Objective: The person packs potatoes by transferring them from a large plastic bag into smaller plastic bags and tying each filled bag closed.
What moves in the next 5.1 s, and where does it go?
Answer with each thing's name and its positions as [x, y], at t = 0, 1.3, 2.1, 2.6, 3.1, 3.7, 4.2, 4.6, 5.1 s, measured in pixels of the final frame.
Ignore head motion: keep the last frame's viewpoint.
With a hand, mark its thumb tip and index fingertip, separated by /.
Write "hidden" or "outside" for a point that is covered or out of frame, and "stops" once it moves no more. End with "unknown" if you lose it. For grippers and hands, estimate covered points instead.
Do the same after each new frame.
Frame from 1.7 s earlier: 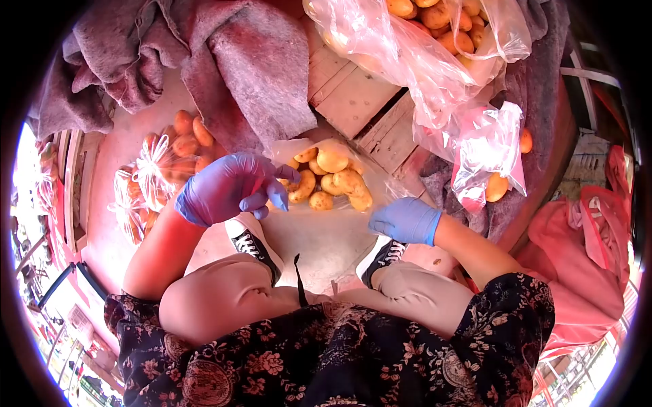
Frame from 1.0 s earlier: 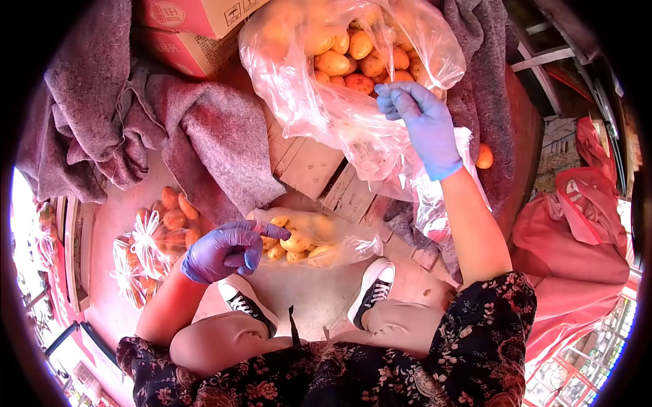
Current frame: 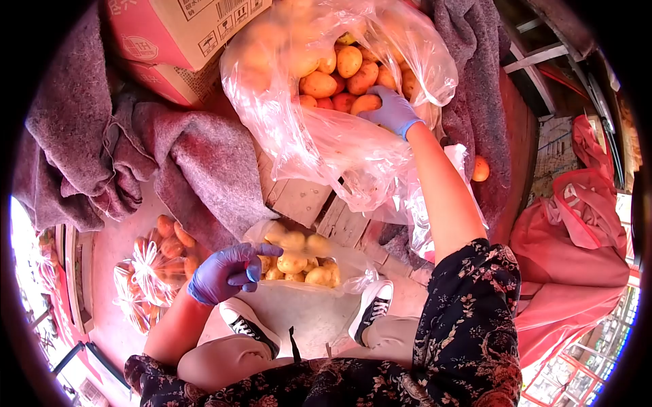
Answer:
small clear plastic bag: [301, 259] [334, 275] [304, 266] [278, 262] [269, 280] [286, 278] [298, 265] [293, 255] [291, 258]
oblong potato: [366, 105] [471, 192] hidden hidden hidden [476, 197] stops
pair of yellow potatoes: hidden hidden hidden hidden [372, 146] [257, 263] [281, 249] [279, 241] [279, 241]
left hand: [252, 252]/[275, 256] [304, 261]/[318, 260] [267, 258]/[287, 253] [231, 236]/[253, 233] [243, 268]/[255, 242] [235, 252]/[258, 238] [250, 246]/[269, 230] [248, 237]/[269, 226] [240, 231]/[263, 220]
right hand: [359, 117]/[373, 91] [480, 186]/[487, 186] [377, 115]/[387, 102] [283, 102]/[273, 78] [399, 108]/[324, 115] [272, 251]/[278, 246] [374, 104]/[374, 92] [380, 108]/[394, 100] [338, 86]/[356, 66]

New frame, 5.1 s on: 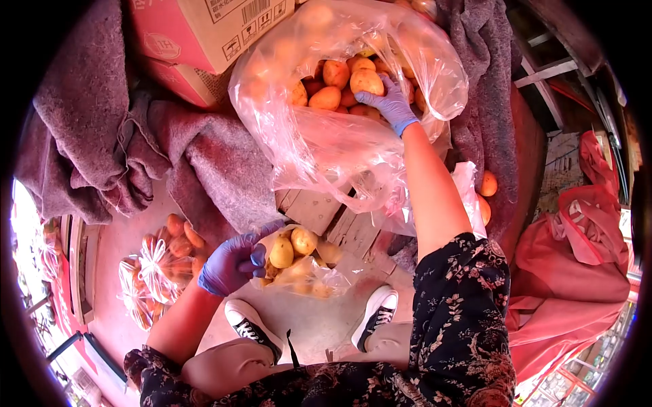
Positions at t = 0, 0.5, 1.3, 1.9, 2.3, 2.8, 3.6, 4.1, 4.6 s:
small clear plastic bag: [304, 265] [289, 270] [297, 279] [279, 296] [289, 282] [311, 340] [394, 246] [380, 241] [325, 381]
pair of yellow potatoes: [292, 247] [283, 254] [286, 262] hidden hidden hidden hidden hidden hidden
pair of yellow potatoes: [366, 83] [367, 89] [371, 121] [277, 258] [298, 267] [307, 318] hidden hidden hidden
left hand: [255, 236]/[277, 227] [248, 222]/[273, 216] [243, 239]/[270, 232] [235, 247]/[262, 238] [239, 269]/[254, 257] [207, 290]/[232, 307] [331, 302]/[343, 294] [301, 274]/[324, 255] outside/[248, 356]
right hand: [356, 98]/[373, 78] [356, 98]/[370, 82] [415, 118]/[361, 107] [282, 283]/[275, 253] [358, 302]/[358, 284] [389, 351]/[418, 336] [437, 266]/[447, 264] [473, 229]/[482, 227] [479, 352]/[455, 344]

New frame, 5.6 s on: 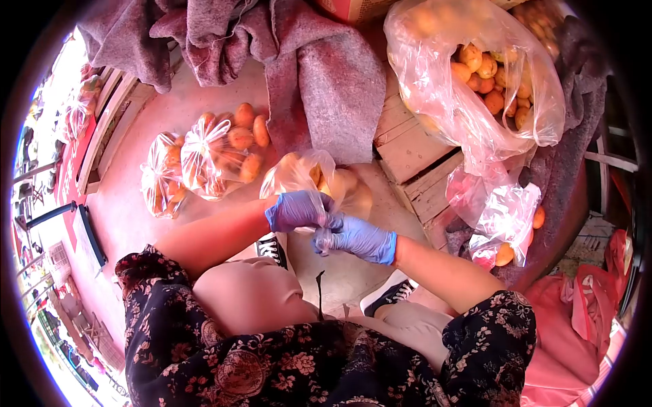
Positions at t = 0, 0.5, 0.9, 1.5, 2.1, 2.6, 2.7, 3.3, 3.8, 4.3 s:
small clear plastic bag: [318, 183] [312, 190] [316, 194] [315, 185] [318, 194] [306, 187] [299, 195] [180, 122] [179, 102] [184, 104]
left hand: [331, 226]/[332, 224] [308, 210]/[312, 207] [283, 205]/[295, 199] [319, 227]/[332, 195] [311, 204]/[314, 201] [312, 215]/[321, 197] [304, 206]/[311, 200] [131, 114]/[132, 105] [169, 108]/[173, 105] [222, 109]/[221, 96]
right hand: [317, 238]/[312, 239] [349, 197]/[345, 202] [364, 195]/[358, 197] [332, 205]/[326, 215] [338, 207]/[351, 199] [326, 209]/[327, 208] [316, 208]/[318, 208] [132, 110]/[136, 106] [177, 112]/[181, 104] [217, 124]/[222, 108]

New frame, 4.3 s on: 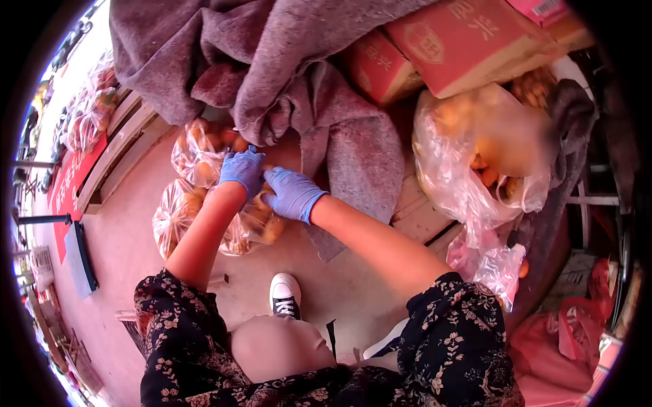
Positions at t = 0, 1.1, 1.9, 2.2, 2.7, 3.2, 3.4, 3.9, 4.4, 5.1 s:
large plastic bag of potatoes: [484, 153] [484, 153] [484, 153] [484, 153] [484, 153] [481, 160] [482, 160] [503, 167] [496, 179] [485, 171]
bundle of empty plastic bags: [494, 267] [511, 277] [519, 288] [514, 298] [528, 255] [524, 255] [536, 261] [541, 279] stops
small clear plastic bag: hidden hidden hidden hidden [483, 271] [417, 225] [423, 226] [469, 235] [438, 237] [445, 245]
left hand: [262, 175]/[261, 161] [489, 266]/[483, 251] [499, 285]/[506, 263] [464, 277]/[463, 273] [514, 253]/[512, 239] [441, 198]/[445, 181] [443, 196]/[440, 190] [491, 200]/[492, 194] [451, 220]/[447, 217] [462, 220]/[462, 216]
right hand: [266, 195]/[269, 179] [557, 297]/[553, 289] [518, 288]/[520, 275] [548, 310]/[550, 297] [513, 261]/[504, 248] [517, 271]/[530, 263] [526, 257]/[554, 250] [496, 219]/[497, 217] [515, 206]/[544, 191] [536, 173]/[536, 166]

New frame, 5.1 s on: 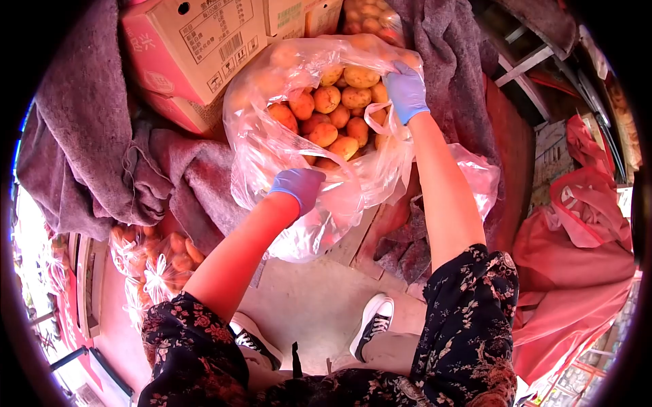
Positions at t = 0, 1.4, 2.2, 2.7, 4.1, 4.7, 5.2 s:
large plastic bag of potatoes: [324, 120] [333, 153] [333, 153] [333, 153] [333, 153] [333, 153] [328, 147]
small clear plastic bag: [311, 226] [321, 179] [329, 260] [333, 267] [308, 274] [338, 267] [331, 283]
left hand: [313, 189]/[315, 184] [301, 128]/[295, 114] [322, 196]/[323, 188] [317, 268]/[301, 267] [291, 283]/[291, 228] [353, 231]/[347, 221] [312, 258]/[308, 256]
right hand: [384, 75]/[382, 69] [403, 157]/[377, 124] [354, 204]/[364, 153] [323, 262]/[334, 260] [323, 250]/[334, 246] [397, 159]/[401, 150] [380, 194]/[394, 173]

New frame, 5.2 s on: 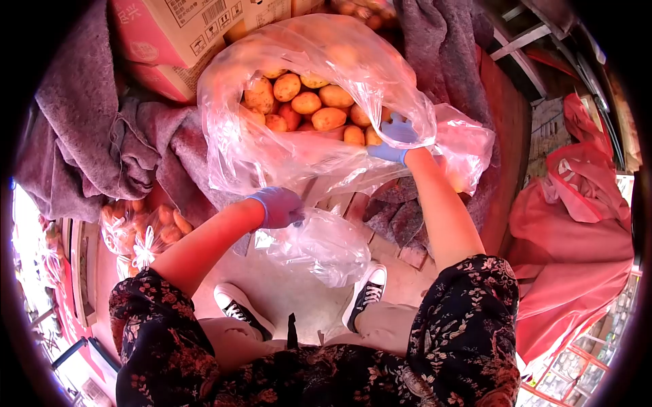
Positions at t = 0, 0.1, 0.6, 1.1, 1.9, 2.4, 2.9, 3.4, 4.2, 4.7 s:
small clear plastic bag: [318, 244] [319, 242] [302, 233] [297, 236] [270, 245] [265, 247] [247, 233] [269, 240] [258, 238] [258, 231]
pair of yellow potatoes: hidden hidden hidden [378, 139] [295, 274] [276, 246] [254, 239] [258, 240] [241, 227] [231, 219]
pair of yellow potatoes: hidden hidden hidden hidden hidden hidden hidden [307, 102] [261, 242] [251, 235]
left hand: [297, 217]/[293, 216] [300, 214]/[297, 210] [267, 196]/[271, 199] [254, 208]/[253, 202] [238, 232]/[243, 229] [242, 247]/[248, 255] [207, 224]/[221, 206] [224, 217]/[239, 209] [213, 234]/[226, 213] [204, 219]/[218, 201]
right hand: [368, 149]/[382, 131] [364, 141]/[379, 122] [365, 146]/[386, 123] [368, 152]/[383, 140] [313, 243]/[280, 264] [274, 261]/[280, 238] [273, 247]/[275, 233] [307, 113]/[317, 92] [247, 235]/[252, 237] [234, 140]/[234, 153]

